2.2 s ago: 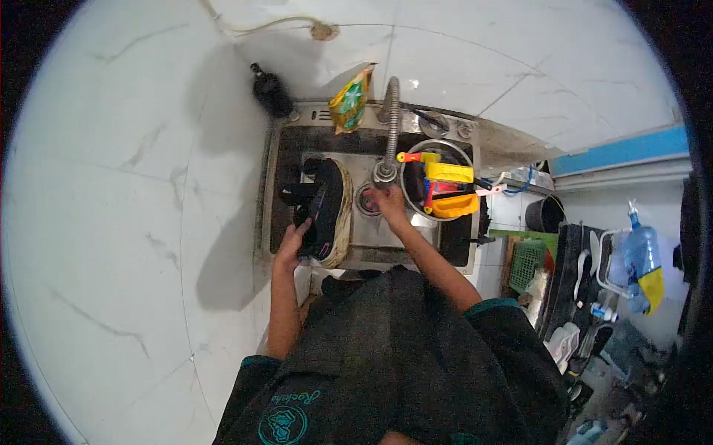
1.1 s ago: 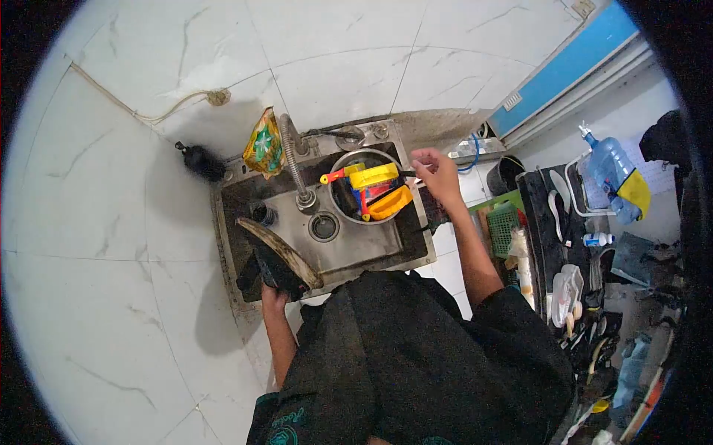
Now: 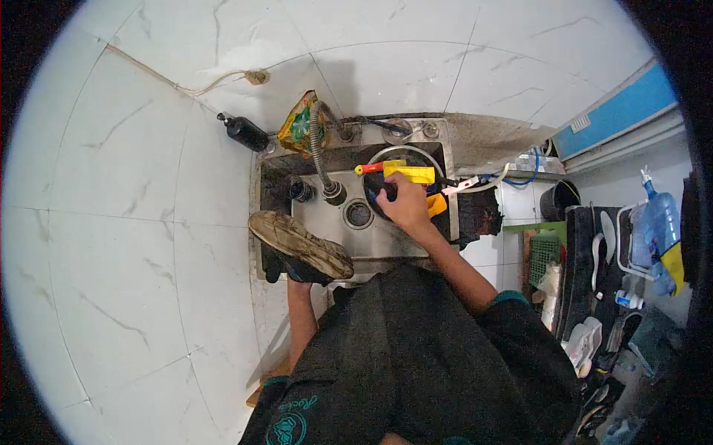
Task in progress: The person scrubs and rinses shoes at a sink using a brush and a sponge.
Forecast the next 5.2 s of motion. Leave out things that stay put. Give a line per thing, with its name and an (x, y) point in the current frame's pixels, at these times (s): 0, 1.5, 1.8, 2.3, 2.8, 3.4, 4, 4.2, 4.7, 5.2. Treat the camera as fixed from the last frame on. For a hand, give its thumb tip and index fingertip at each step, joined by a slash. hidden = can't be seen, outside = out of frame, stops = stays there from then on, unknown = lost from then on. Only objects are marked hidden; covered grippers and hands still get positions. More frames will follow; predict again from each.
black sneaker with dirty beige sole: (301, 247) (339, 239) (330, 240) (329, 229) (333, 230) (334, 233) (328, 237) (324, 240) (322, 239) (316, 241)
black scrub brush with blue bristles: (383, 187) (360, 235) (354, 238) (347, 230) (345, 219) (348, 220) (346, 228) (343, 228) (332, 229) (324, 240)
left hand: (287, 245)/(302, 234) (340, 239)/(334, 224) (309, 264)/(298, 236) (335, 247)/(316, 210) (345, 248)/(327, 214) (343, 251)/(327, 219) (336, 254)/(319, 224) (332, 255)/(316, 226) (332, 254)/(319, 221) (327, 261)/(306, 231)
right hand: (383, 191)/(390, 178) (364, 223)/(368, 221) (356, 228)/(366, 224) (346, 226)/(358, 216) (340, 220)/(350, 213) (343, 214)/(356, 207) (341, 226)/(352, 228) (340, 224)/(350, 228) (331, 226)/(343, 226) (324, 237)/(335, 240)

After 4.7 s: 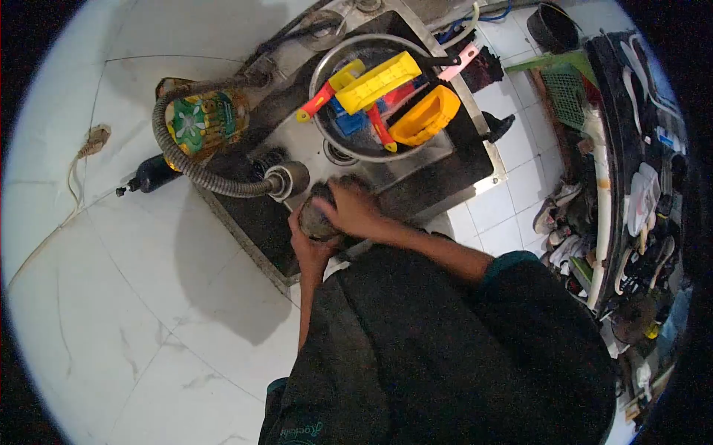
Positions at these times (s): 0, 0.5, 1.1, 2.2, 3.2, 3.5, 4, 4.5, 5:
black sneaker with dirty beige sole: (319, 219) (313, 226) (334, 221) (297, 236) (293, 244) (281, 245) (277, 246) (291, 223) (274, 225)
black scrub brush with blue bristles: (323, 195) (323, 210) (349, 193) (315, 221) (300, 221) (280, 237) (270, 230) (265, 240) (272, 222)
left hand: (341, 228)/(301, 202) (341, 240)/(295, 221) (351, 235)/(308, 214) (274, 236)/(276, 229) (265, 247)/(274, 237) (257, 250)/(272, 233) (256, 253)/(268, 232) (259, 245)/(271, 223) (258, 232)/(275, 207)
right hand: (318, 202)/(332, 187) (319, 215)/(335, 204) (343, 204)/(360, 195) (310, 217)/(318, 209) (297, 220)/(302, 208) (278, 242)/(277, 217) (272, 237)/(270, 215) (264, 244)/(257, 219) (268, 224)/(265, 201)

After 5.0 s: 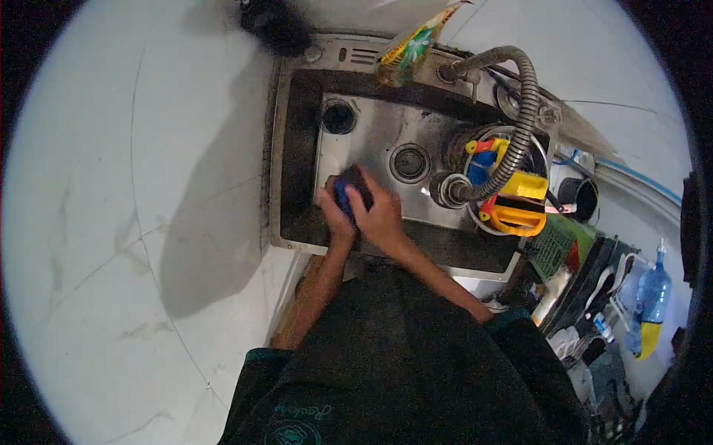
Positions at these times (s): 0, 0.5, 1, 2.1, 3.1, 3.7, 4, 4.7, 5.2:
black sneaker with dirty beige sole: (334, 189) (345, 198) (351, 214) (344, 198) (346, 201) (350, 192) (344, 206) (359, 208) (371, 201)
black scrub brush with blue bristles: (352, 190) (363, 173) (374, 187) (366, 230) (371, 189) hidden hidden (376, 220) (399, 212)
left hand: (313, 182)/(346, 173) (313, 195)/(337, 188) (365, 215)/(353, 193) (342, 239)/(352, 213) (343, 231)/(343, 209) (339, 218)/(339, 197) (346, 221)/(344, 201) (355, 231)/(371, 206) (360, 236)/(377, 197)
right hand: (350, 190)/(359, 165) (355, 187)/(367, 163) (371, 185)/(379, 168) (363, 231)/(370, 207) (368, 194)/(377, 174) (373, 192)/(370, 178) (361, 203)/(368, 184) (377, 206)/(386, 193) (390, 220)/(398, 205)

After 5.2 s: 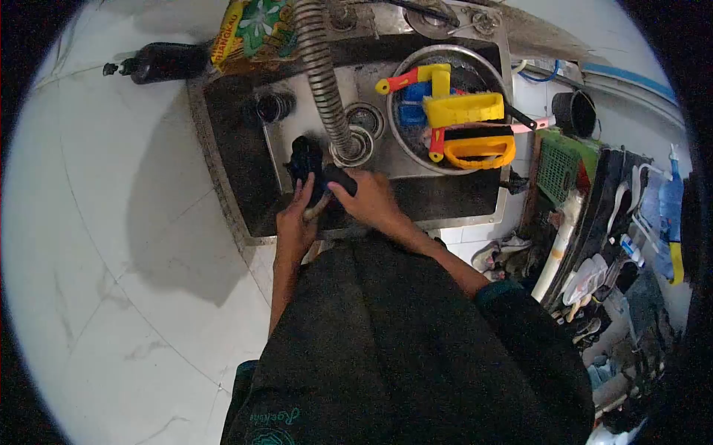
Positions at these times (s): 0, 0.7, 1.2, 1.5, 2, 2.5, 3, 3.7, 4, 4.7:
black sneaker with dirty beige sole: (310, 178) (291, 181) (293, 180) (294, 176) (297, 181) (293, 172) (299, 173) (296, 183) (303, 180) (294, 190)
black scrub brush with blue bristles: (339, 180) (320, 161) (324, 155) hidden hidden hidden (332, 137) (308, 174) (306, 175) (301, 179)
left hand: (314, 215)/(312, 173) (293, 207)/(278, 176) (292, 207)/(280, 177) (287, 211)/(278, 181) (296, 208)/(287, 179) (296, 178)/(255, 156) (292, 181)/(269, 157) (308, 187)/(293, 163) (312, 184)/(293, 161) (305, 181)/(286, 163)
right hand: (328, 192)/(339, 173) (311, 166)/(319, 145) (316, 162)/(322, 143) (328, 167)/(327, 148) (322, 174)/(328, 144) (319, 152)/(329, 137) (329, 129)/(335, 138) (315, 153)/(326, 148) (315, 159)/(323, 148) (306, 170)/(315, 157)

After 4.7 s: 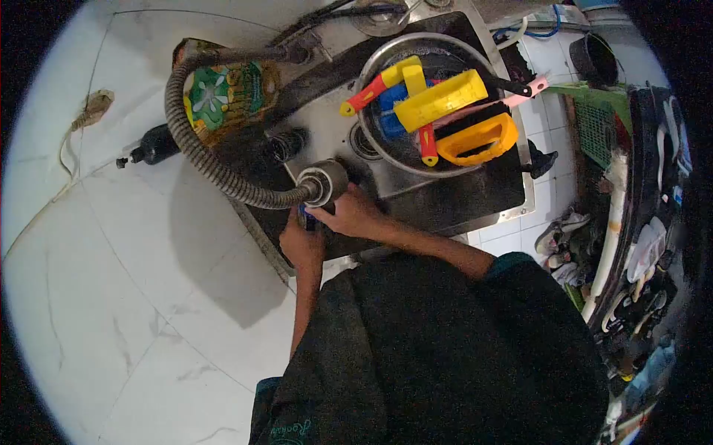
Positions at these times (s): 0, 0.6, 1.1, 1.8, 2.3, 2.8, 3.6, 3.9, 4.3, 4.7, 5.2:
black sneaker with dirty beige sole: (311, 222) (316, 187) (316, 219) (319, 225) (312, 226) (315, 217) (318, 195) (323, 198) (318, 200) (327, 226) (328, 239)
black scrub brush with blue bristles: (315, 211) (304, 223) (331, 164) (327, 172) hidden hidden (319, 199) (317, 180) (335, 199) (344, 203) (331, 228)
left hand: (320, 212)/(299, 199) (313, 220)/(296, 204) (321, 223)/(300, 205) (322, 237)/(308, 212) (320, 221)/(303, 213) (325, 215)/(307, 210) (330, 211)/(305, 189) (339, 217)/(309, 187) (341, 212)/(312, 185) (337, 246)/(318, 218) (352, 240)/(303, 212)
right hand: (317, 203)/(325, 187) (303, 211)/(302, 187) (330, 197)/(329, 173) (340, 182)/(335, 160) (318, 182)/(328, 171) (317, 199)/(321, 176) (322, 196)/(322, 171) (314, 193)/(323, 175) (318, 199)/(334, 168) (335, 210)/(346, 182) (321, 226)/(323, 197)

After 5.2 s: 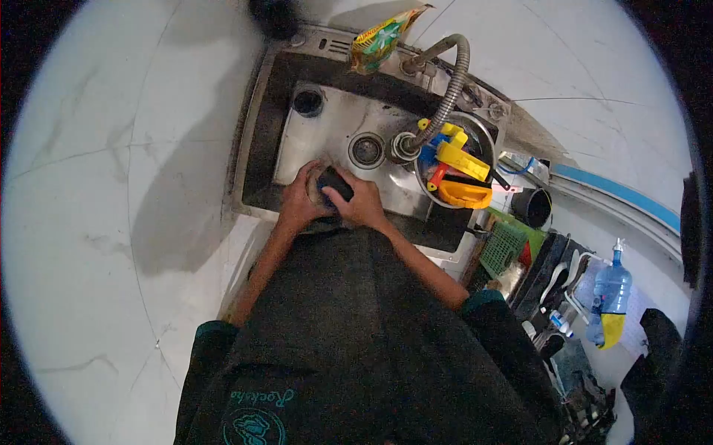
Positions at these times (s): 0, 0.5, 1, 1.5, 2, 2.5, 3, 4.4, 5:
black sneaker with dirty beige sole: (320, 194) (323, 193) (323, 190) (328, 192) (339, 197) (341, 192) (322, 183) (346, 186) (347, 186)
black scrub brush with blue bristles: (334, 186) (348, 175) (339, 172) hidden hidden hidden hidden (373, 156) (372, 159)
left hand: (339, 207)/(317, 159) (334, 214)/(312, 171) (329, 214)/(313, 171) (322, 216)/(318, 172) (325, 218)/(345, 183) (329, 213)/(339, 177) (329, 196)/(310, 162) (347, 196)/(336, 164) (342, 203)/(335, 165)
right hand: (332, 178)/(343, 160) (336, 181)/(345, 166) (341, 174)/(350, 164) (335, 166)/(342, 156) (344, 169)/(350, 156) (344, 171)/(350, 159) (341, 167)/(349, 162) (370, 154)/(380, 152) (369, 157)/(376, 154)

